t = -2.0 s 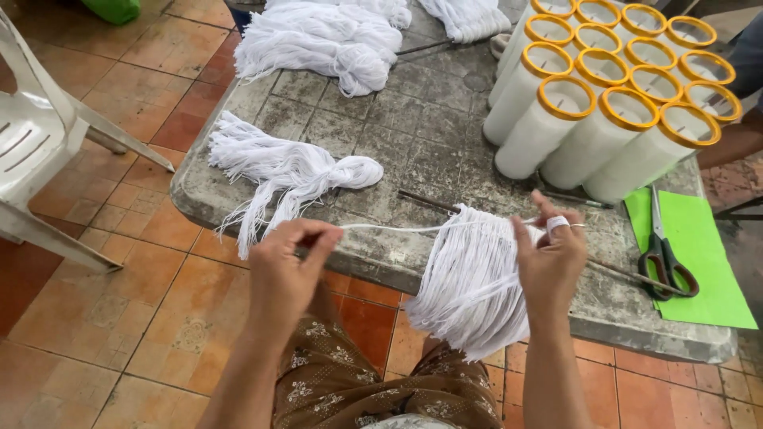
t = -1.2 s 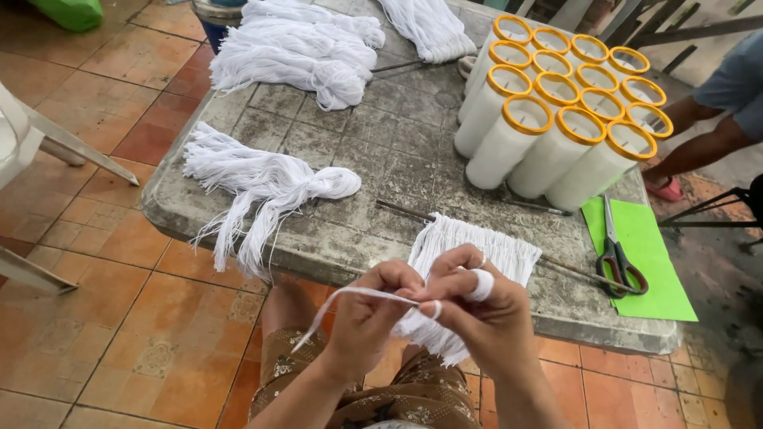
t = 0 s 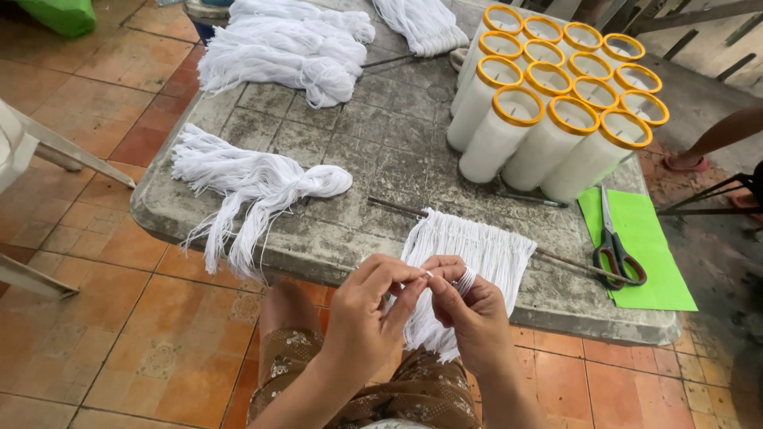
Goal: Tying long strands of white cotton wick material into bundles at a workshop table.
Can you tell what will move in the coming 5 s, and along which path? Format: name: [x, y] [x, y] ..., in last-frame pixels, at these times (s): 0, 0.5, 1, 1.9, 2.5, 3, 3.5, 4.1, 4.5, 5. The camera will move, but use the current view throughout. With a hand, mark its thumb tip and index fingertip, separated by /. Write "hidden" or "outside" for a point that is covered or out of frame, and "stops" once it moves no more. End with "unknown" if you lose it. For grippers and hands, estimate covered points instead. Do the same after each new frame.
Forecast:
small bunch of looped white wicks: [451, 278] [440, 280] [444, 283] [438, 293] [445, 295] [447, 290] [444, 308] [447, 299] [433, 293] [450, 286]
left hand: [424, 290]/[424, 282] [402, 274]/[402, 280] [389, 256]/[387, 266] [417, 299]/[412, 302] [405, 297]/[403, 301] [388, 297]/[371, 291] [404, 292]/[408, 293] [407, 293]/[407, 301] [414, 304]/[412, 314] [426, 292]/[432, 312]
right hand: [433, 284]/[424, 286] [427, 282]/[424, 292] [422, 288]/[417, 295] [419, 290]/[406, 283] [426, 292]/[415, 311] [429, 286]/[420, 286] [414, 299]/[417, 283] [410, 306]/[413, 282] [417, 294]/[418, 295] [461, 277]/[459, 281]

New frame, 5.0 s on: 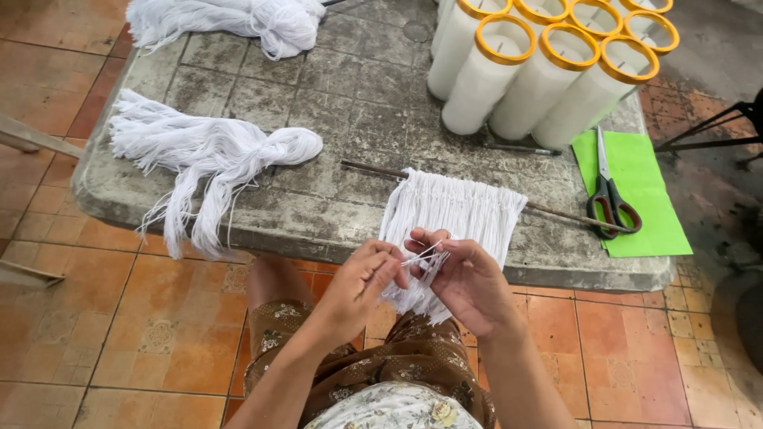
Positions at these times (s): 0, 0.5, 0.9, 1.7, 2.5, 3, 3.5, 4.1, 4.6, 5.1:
metal rod hung with white wicks: [463, 203] [463, 203] [463, 203] [444, 213] [344, 265] [392, 281] [469, 304] [450, 199] stops
knotted skein of white cotton wick: [219, 148] [219, 148] [219, 148] [219, 148] [219, 148] [219, 148] [219, 148] [219, 148] [219, 148] [238, 176]
small bunch of looped white wicks: [427, 259] [448, 258] [477, 255] [621, 315] [587, 254] [538, 299] hidden hidden hidden hidden
left hand: [400, 268]/[408, 288] [422, 251]/[427, 280] [466, 266]/[442, 222] [402, 189]/[415, 165] [274, 262]/[253, 244] [316, 276]/[303, 257] [392, 282]/[369, 263] [411, 172]/[401, 171] [274, 169]/[273, 139] [276, 203]/[277, 174]
right hand: [439, 247]/[438, 251] [469, 241]/[476, 253] [502, 235]/[495, 254] [673, 309]/[660, 321] [608, 252]/[589, 250] [562, 250]/[526, 268] [558, 334]/[534, 247] [415, 372]/[422, 353] [361, 302]/[372, 328] [325, 198]/[330, 186]

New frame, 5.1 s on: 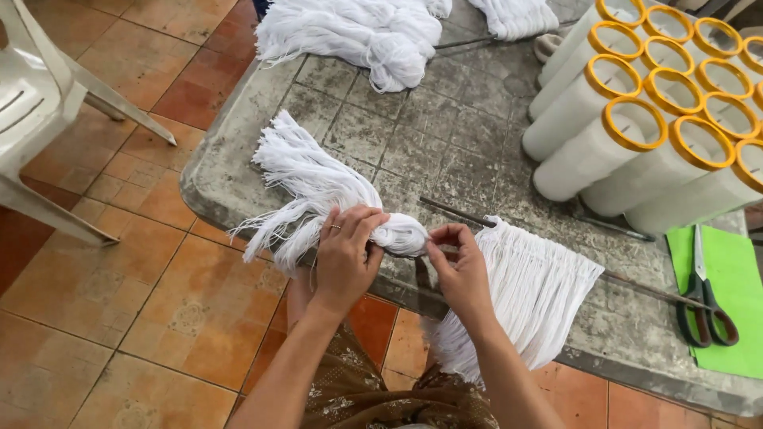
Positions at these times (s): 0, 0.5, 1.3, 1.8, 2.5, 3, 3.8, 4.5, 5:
knotted skein of white cotton wick: [334, 200] [335, 199] [328, 187] [340, 185] stops
white cotton wick strand: hidden hidden outside [517, 276] [395, 265] [439, 296] [455, 310] [461, 304] [532, 291]
left hand: [378, 242]/[389, 216] [376, 242]/[381, 224] [396, 225]/[406, 210] [406, 254]/[420, 242] [366, 269]/[368, 265] [435, 295]/[431, 291] [447, 308]/[443, 309] [463, 327]/[454, 271] [419, 283]/[421, 288]
right hand: [426, 247]/[433, 235] [408, 237]/[415, 237] [502, 409]/[517, 420] [644, 285]/[653, 285] [394, 256]/[401, 257] [429, 308]/[444, 303] [445, 323]/[459, 318] [458, 322]/[473, 315] [658, 298]/[670, 314]

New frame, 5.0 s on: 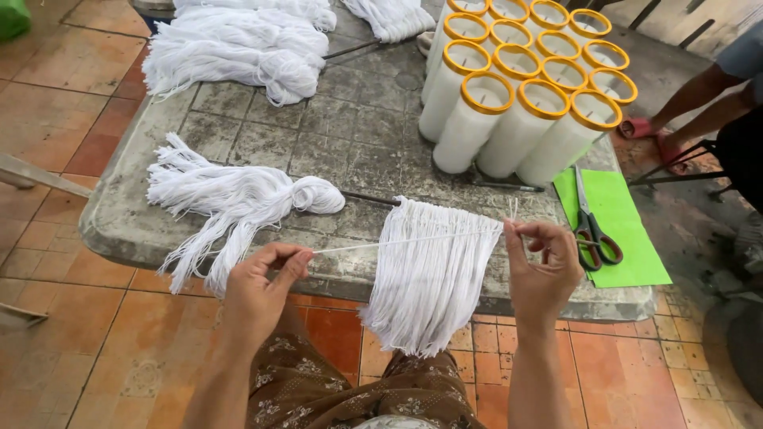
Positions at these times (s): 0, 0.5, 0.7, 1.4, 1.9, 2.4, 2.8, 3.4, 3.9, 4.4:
white cotton wick strand: [408, 241] [379, 256] [361, 255] [361, 293] [391, 277] [386, 284] [385, 278] [362, 276] [363, 270] [340, 271]
left hand: [306, 256]/[313, 262] [365, 262]/[367, 259] [350, 276]/[351, 265] [371, 299]/[374, 285] [387, 284]/[379, 281] [371, 287]/[383, 276] [378, 284]/[373, 287] [343, 262]/[355, 268] [354, 271]/[353, 281] [341, 268]/[333, 271]
right hand: [511, 223]/[519, 233] [387, 275]/[393, 246] [365, 256]/[364, 248] [380, 296]/[380, 292] [392, 280]/[393, 274] [397, 281]/[396, 287] [396, 269]/[394, 282] [380, 277]/[373, 289] [380, 270]/[361, 270] [346, 281]/[334, 302]

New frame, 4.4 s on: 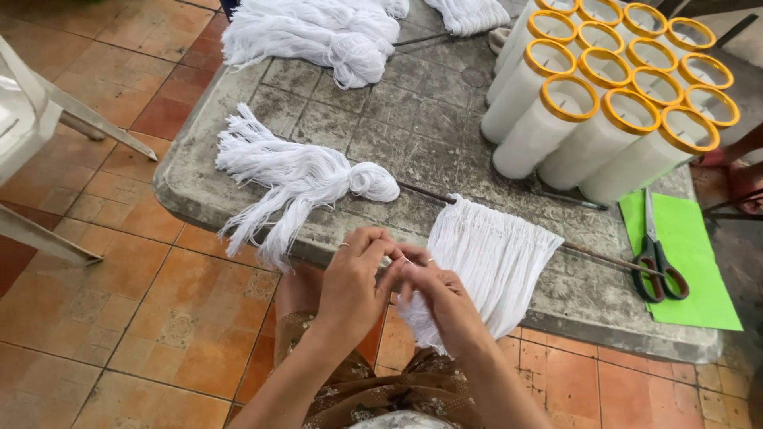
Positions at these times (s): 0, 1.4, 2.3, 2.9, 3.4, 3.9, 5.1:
white cotton wick strand: [401, 260] [398, 208] [555, 243] [439, 234] [373, 229] [398, 228] [426, 262]
white cotton wick strand: hidden hidden [491, 297] [393, 266] [351, 256] [426, 280] [391, 262]
left hand: [400, 257]/[391, 259] [341, 221]/[342, 216] [431, 256]/[453, 241] [333, 223]/[332, 216] [334, 268]/[334, 269] [392, 331]/[384, 307] [385, 268]/[401, 269]
right hand: [409, 270]/[393, 289] [370, 209]/[375, 213] [506, 245]/[508, 252] [477, 227]/[473, 248] [350, 239]/[359, 240] [362, 233]/[368, 236] [384, 267]/[384, 268]

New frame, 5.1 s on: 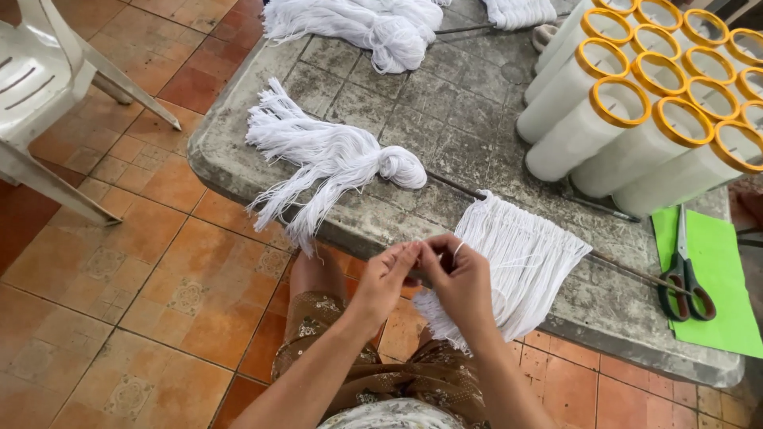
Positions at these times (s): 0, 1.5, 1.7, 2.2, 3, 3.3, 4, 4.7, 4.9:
white cotton wick strand: [458, 249] [472, 265] [538, 241] [480, 269] [478, 274] [530, 273] [542, 297] [620, 276] [637, 281]
white cotton wick strand: [422, 245] [434, 255] [453, 278] [448, 276] [448, 266] [495, 256] [510, 290] [495, 266] [487, 242]
left hand: [416, 251]/[430, 254] [424, 257]/[428, 274] [416, 259]/[418, 279] [442, 282]/[433, 295] [455, 256]/[449, 259] [478, 282]/[488, 257] [504, 286]/[508, 289] [431, 273]/[436, 290] [388, 227]/[392, 239]
right hand: [416, 250]/[414, 251] [423, 264]/[421, 254] [481, 236]/[487, 228] [445, 264]/[434, 257] [434, 277]/[432, 281] [483, 263]/[486, 264] [502, 303]/[499, 296] [564, 262]/[567, 282] [594, 254]/[599, 263]

